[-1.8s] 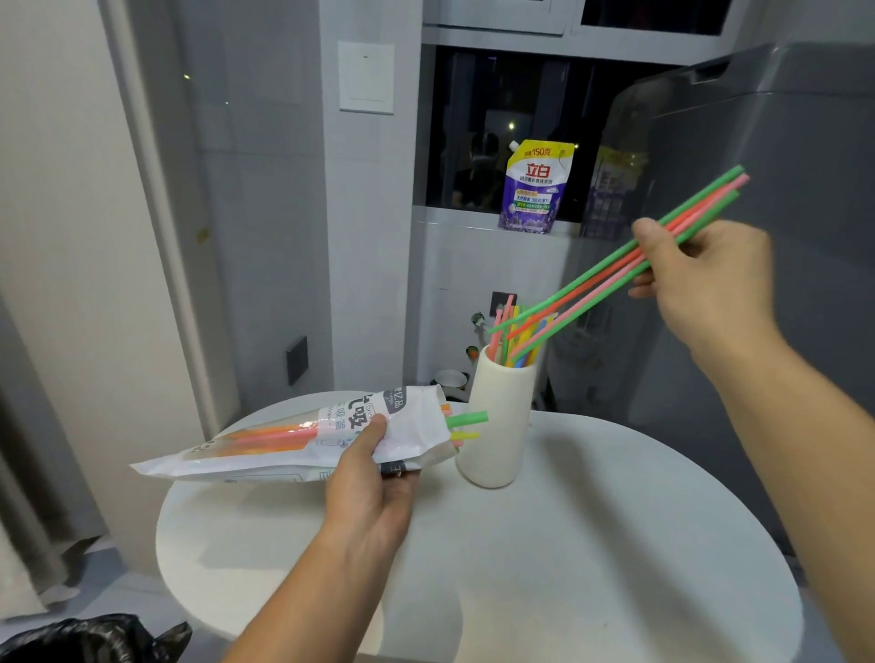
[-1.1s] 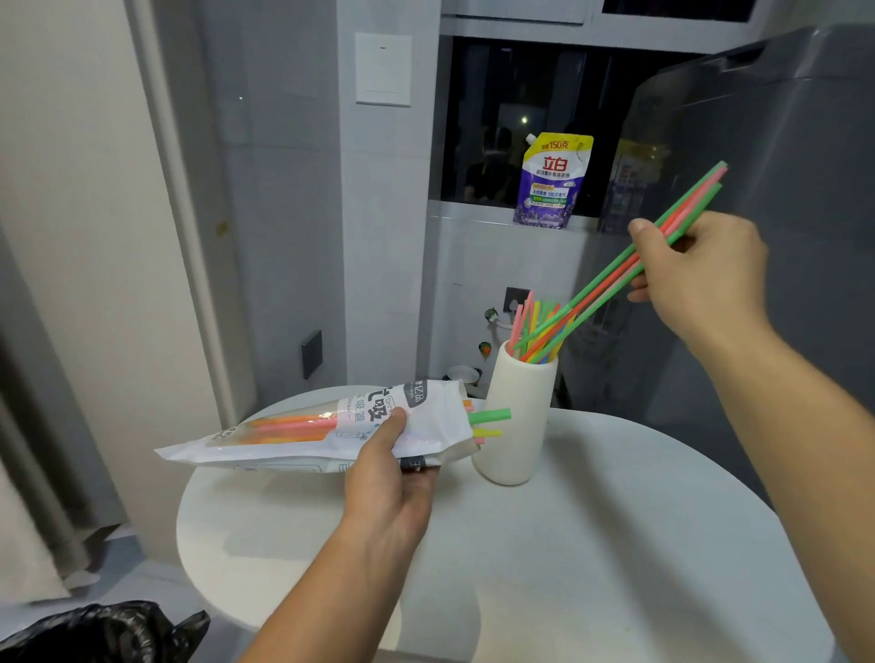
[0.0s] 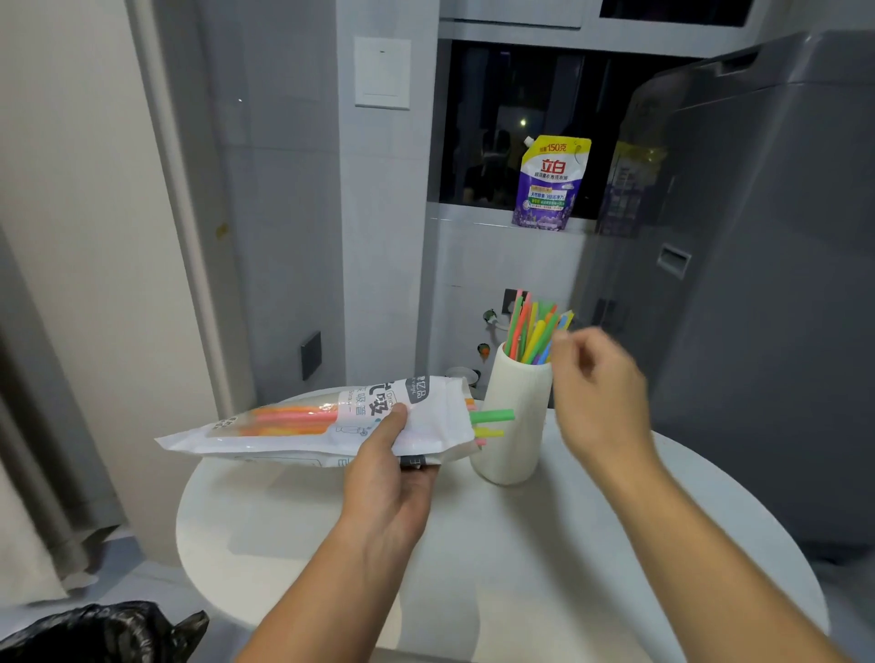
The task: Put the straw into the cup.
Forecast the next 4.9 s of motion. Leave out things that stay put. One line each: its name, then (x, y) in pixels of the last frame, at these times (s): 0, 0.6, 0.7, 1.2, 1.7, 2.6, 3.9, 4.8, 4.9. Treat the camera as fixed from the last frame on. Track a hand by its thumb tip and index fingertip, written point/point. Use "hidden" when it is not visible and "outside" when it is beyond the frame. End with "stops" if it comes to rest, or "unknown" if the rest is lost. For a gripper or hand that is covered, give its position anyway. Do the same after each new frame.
white plastic straw bag: (332, 422) (334, 415) (333, 414) (329, 418) (319, 420) (338, 429) (308, 430) (340, 432) (340, 432)
bunch of orange, pink, green and yellow straws: hidden (399, 422) (401, 420) (429, 416) (461, 410) (509, 389) (629, 347) (635, 278) (628, 279)
left hand: (416, 405)/(409, 392) (422, 402)/(414, 385) (420, 402)/(412, 384) (415, 401)/(405, 387) (407, 400)/(397, 388) (418, 408)/(413, 395) (394, 407)/(390, 396) (421, 418)/(419, 407) (421, 419)/(418, 406)
right hand: (560, 333)/(554, 364) (490, 403)/(482, 419) (497, 400)/(489, 416) (509, 393)/(505, 411) (526, 379)/(521, 394) (544, 362)/(532, 374) (678, 314)/(669, 329) (663, 232)/(657, 266) (649, 236)/(645, 267)

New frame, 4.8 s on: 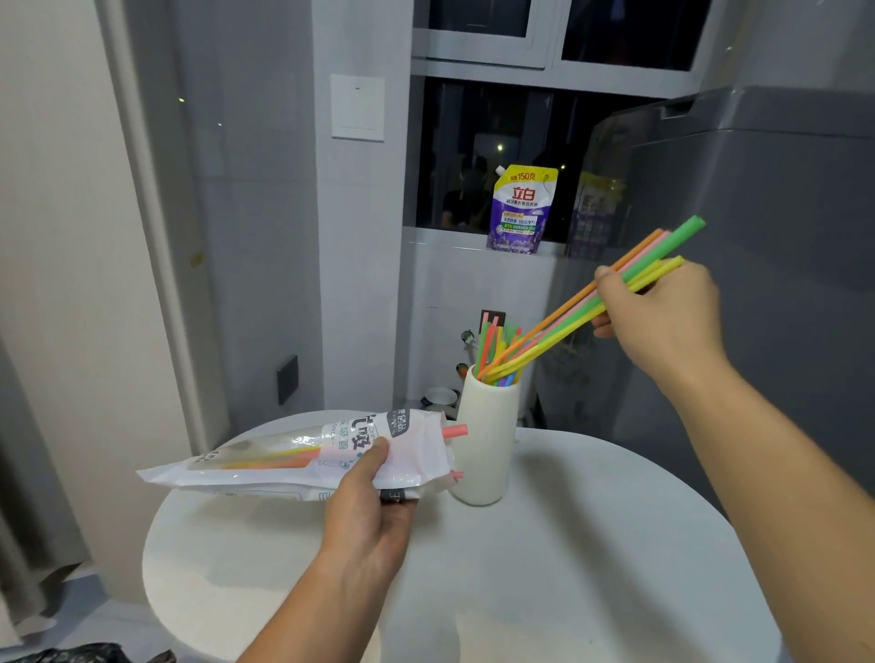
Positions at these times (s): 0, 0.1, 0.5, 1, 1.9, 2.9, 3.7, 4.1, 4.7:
white plastic straw bag: (312, 457) (312, 457) (317, 458) (322, 456) (312, 449) (291, 431) (313, 446) (313, 449) (309, 452)
bunch of orange, pink, green and yellow straws: (585, 306) (579, 306) (536, 320) (507, 353) hidden hidden hidden hidden hidden
bunch of pink, yellow and red straws: hidden hidden hidden hidden hidden (380, 426) (424, 430) (439, 429) (458, 410)
left hand: (391, 441)/(391, 430) (391, 442)/(389, 429) (396, 442)/(393, 429) (398, 441)/(390, 429) (392, 432)/(391, 421) (385, 427)/(379, 409) (398, 435)/(394, 421) (398, 436)/(390, 423) (390, 433)/(387, 422)
right hand: (607, 265)/(604, 295) (595, 268)/(594, 295) (533, 289)/(539, 308) (488, 320)/(514, 315) (509, 351)/(502, 386) (462, 437)/(455, 445) (474, 421)/(467, 427) (492, 412)/(484, 433) (519, 384)/(511, 396)

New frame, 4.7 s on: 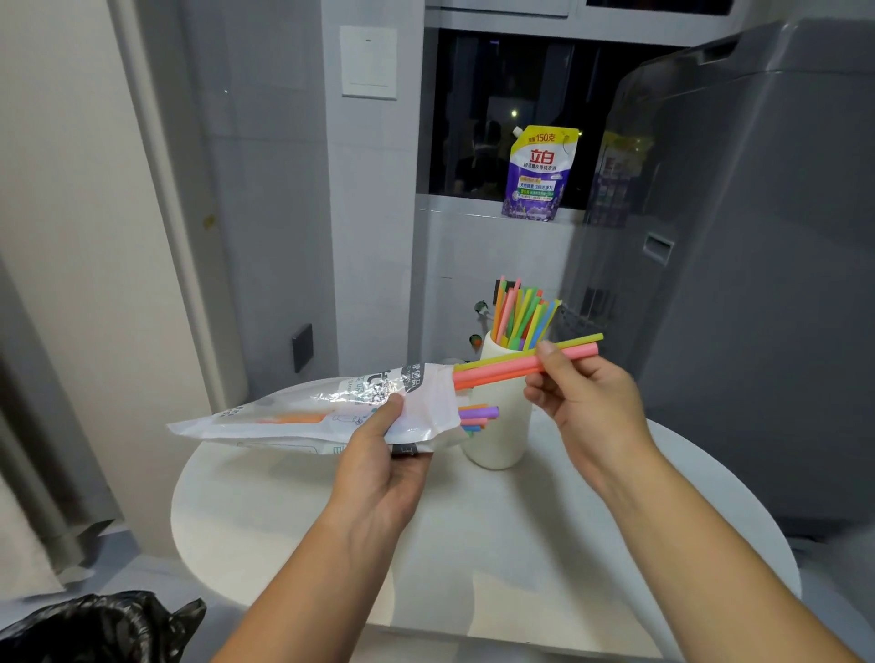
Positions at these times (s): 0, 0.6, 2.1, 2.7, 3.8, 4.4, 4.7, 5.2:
white plastic straw bag: (328, 413) (308, 418) (328, 416) (334, 417) (312, 401) (322, 406) (326, 408) (333, 408)
bunch of pink, yellow and red straws: (479, 372) (584, 310) (543, 290) (518, 330) hidden hidden hidden hidden
bunch of purple, orange and pink straws: hidden hidden hidden hidden (420, 402) (448, 402) (451, 404) (481, 396)
left hand: (410, 395)/(405, 385) (388, 397)/(380, 386) (405, 402)/(401, 394) (410, 404)/(403, 394) (394, 384)/(384, 370) (399, 387)/(394, 378) (403, 390)/(397, 381) (418, 394)/(409, 383)
right hand: (543, 346)/(534, 357) (645, 269)/(644, 281) (554, 243)/(562, 252) (517, 291)/(525, 265) (506, 385)/(499, 397) (541, 366)/(534, 386) (507, 379)/(500, 396) (538, 362)/(555, 387)

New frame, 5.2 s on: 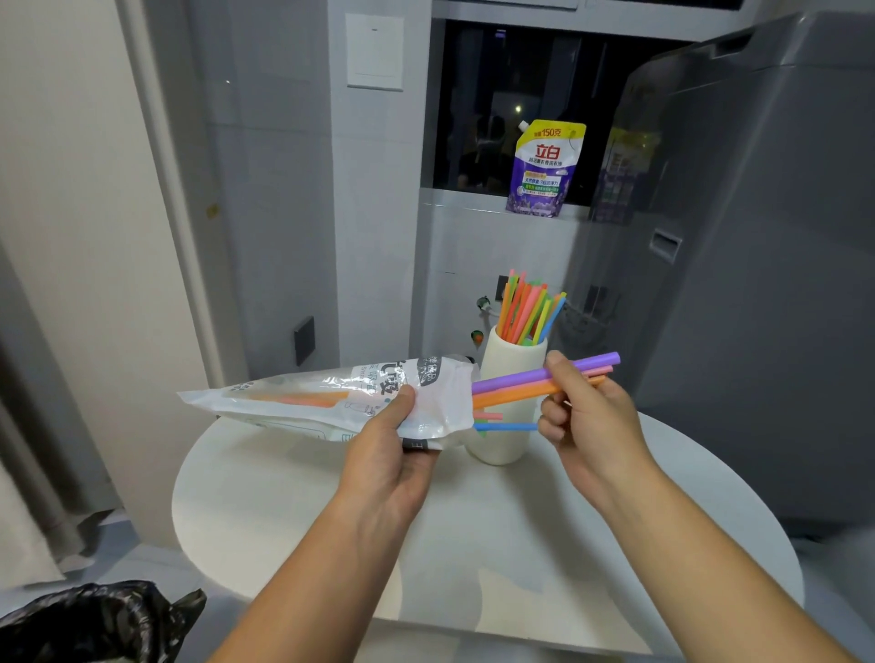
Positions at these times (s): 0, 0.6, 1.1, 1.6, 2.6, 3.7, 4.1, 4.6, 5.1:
white plastic straw bag: (336, 401) (334, 403) (313, 409) (315, 410) (333, 406) (333, 406) (333, 401) (346, 342) (325, 382)
bunch of purple, orange and pink straws: (487, 391) (486, 386) (561, 340) (661, 270) (559, 273) (524, 326) hidden hidden hidden
left hand: (422, 388)/(413, 377) (415, 388)/(406, 380) (390, 387)/(382, 377) (391, 389)/(388, 377) (405, 392)/(399, 383) (410, 390)/(402, 381) (409, 388)/(403, 379) (447, 384)/(435, 360) (409, 385)/(398, 366)
right hand: (545, 358)/(562, 383) (529, 356)/(516, 371) (588, 303)/(574, 325) (695, 223)/(685, 252) (551, 243)/(566, 254) (515, 279)/(530, 257) (530, 263)/(538, 240) (513, 409)/(471, 402) (501, 406)/(490, 438)

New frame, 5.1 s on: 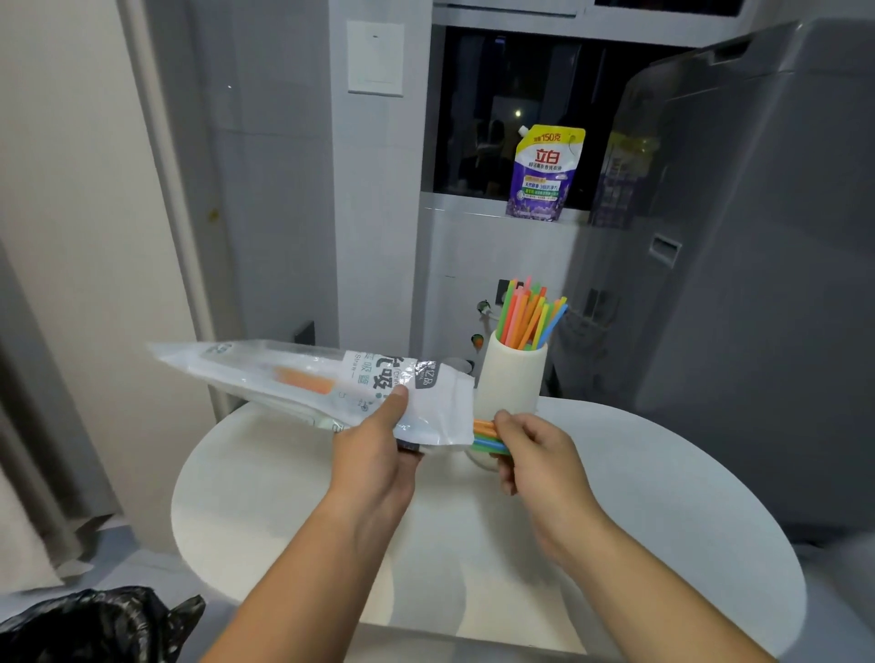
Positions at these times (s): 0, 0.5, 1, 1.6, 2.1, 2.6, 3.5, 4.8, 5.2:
white plastic straw bag: (325, 387) (337, 402) (348, 407) (354, 412) (329, 416) (336, 412) (345, 411) (318, 382) (315, 374)
bunch of orange, pink and green straws: (407, 410) (455, 410) (467, 408) (490, 395) (597, 304) (628, 252) (529, 311) hidden hidden
bunch of green and blue straws: hidden hidden hidden hidden hidden hidden hidden (396, 412) (414, 393)
left hand: (410, 390)/(398, 371) (414, 397)/(408, 380) (425, 399)/(421, 386) (427, 400)/(424, 389) (397, 395)/(394, 382) (402, 398)/(397, 386) (410, 399)/(405, 388) (413, 377)/(405, 360) (414, 370)/(400, 346)
right hand: (502, 411)/(491, 444) (540, 395)/(528, 410) (533, 389)/(530, 411) (535, 371)/(518, 384) (654, 260)/(638, 283) (667, 199)/(658, 220) (517, 279)/(533, 301) (506, 396)/(486, 433) (521, 404)/(518, 424)

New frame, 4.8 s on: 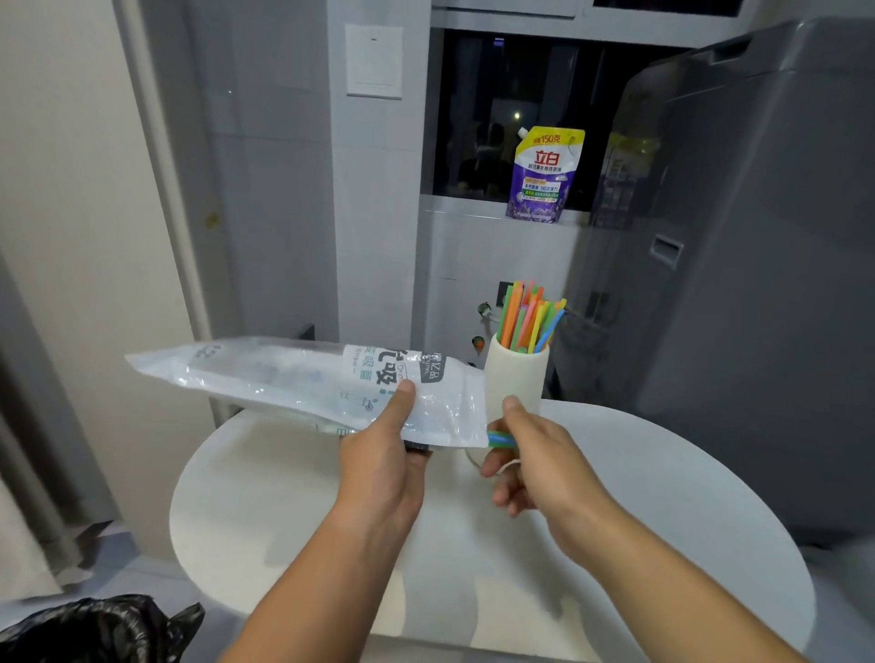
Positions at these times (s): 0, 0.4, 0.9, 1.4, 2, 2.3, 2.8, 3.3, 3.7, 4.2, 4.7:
white plastic straw bag: (317, 387) (314, 379) (330, 392) (349, 406) (344, 409) (322, 411) (319, 414) (324, 410) (328, 412) (334, 413) (339, 413)
bunch of green and blue straws: (396, 417) (415, 398) (462, 407) (483, 413) (513, 399) (575, 365) (665, 280) (609, 256) (604, 248) (554, 282) (524, 318)
left hand: (414, 381)/(406, 364) (414, 374)/(400, 350) (416, 389)/(402, 372) (429, 399)/(422, 383) (420, 399)/(413, 384) (401, 395)/(399, 385) (394, 397)/(393, 388) (398, 396)/(395, 386) (401, 397)/(397, 388) (405, 400)/(399, 391) (408, 401)/(403, 392)
right hand: (508, 400)/(487, 437) (523, 408)/(520, 429) (551, 395)/(540, 410) (513, 396)/(501, 410) (542, 378)/(535, 392) (600, 340)/(595, 354) (693, 245)/(694, 262) (612, 221)/(619, 233) (600, 212)/(608, 218) (544, 246)/(558, 250) (509, 284)/(548, 251)

